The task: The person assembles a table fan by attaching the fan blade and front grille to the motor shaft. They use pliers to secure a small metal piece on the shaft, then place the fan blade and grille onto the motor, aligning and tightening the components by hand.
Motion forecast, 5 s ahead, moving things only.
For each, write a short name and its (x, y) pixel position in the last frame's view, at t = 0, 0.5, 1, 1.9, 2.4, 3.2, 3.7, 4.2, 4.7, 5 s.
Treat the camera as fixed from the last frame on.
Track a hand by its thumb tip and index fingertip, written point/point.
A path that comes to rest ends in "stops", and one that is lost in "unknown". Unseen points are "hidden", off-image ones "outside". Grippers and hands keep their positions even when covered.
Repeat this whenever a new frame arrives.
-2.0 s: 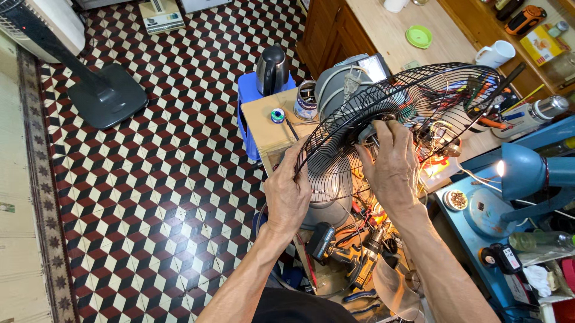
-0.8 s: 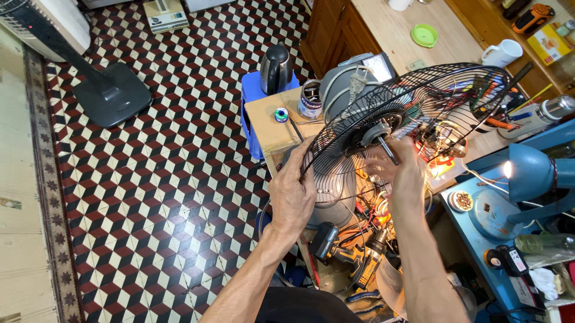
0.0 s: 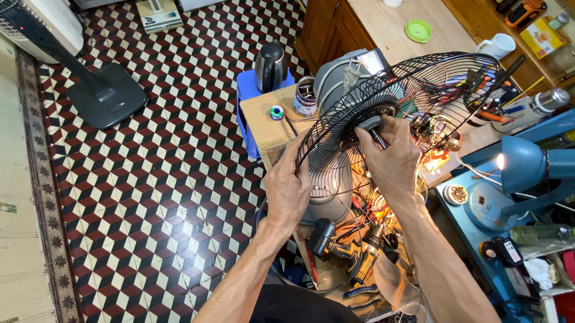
black wire fan grille: (391, 115) (391, 115) (380, 121) (369, 124) (364, 122) (376, 121) (376, 150) (362, 146) (359, 151) (345, 155)
grey table fan body: (345, 88) (345, 88) (345, 88) (345, 88) (345, 88) (364, 97) (362, 123) (351, 119) stops
left hand: (305, 157)/(303, 131) (304, 157)/(302, 130) (354, 175)/(363, 179) (356, 137)/(358, 142) (357, 134)/(355, 144) (392, 103)/(387, 65) (351, 197)/(357, 165) (342, 167)/(354, 167) (350, 163)/(355, 160) (351, 166)/(358, 167)
right hand: (359, 132)/(383, 121) (371, 120)/(381, 124) (371, 126)/(384, 131) (377, 124)/(384, 134) (377, 123)/(379, 136) (368, 154)/(369, 149) (364, 179)/(370, 173) (365, 161)/(380, 151) (368, 163)/(377, 154) (371, 166)/(378, 160)

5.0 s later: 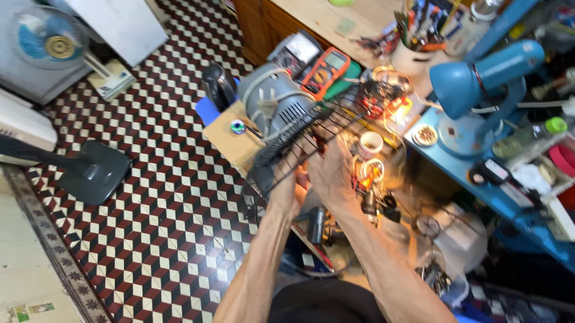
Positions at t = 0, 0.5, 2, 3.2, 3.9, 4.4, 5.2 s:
black wire fan grille: (304, 136) (284, 142) (288, 140) hidden hidden hidden hidden
thin grey fan rim ring: (307, 233) (307, 233) (361, 238) outside outside outside outside
left hand: (297, 147)/(307, 145) (293, 152)/(305, 150) (299, 247)/(298, 236) outside outside outside outside
right hand: (311, 141)/(317, 132) (304, 146)/(313, 138) (426, 246)/(421, 240) outside outside outside outside

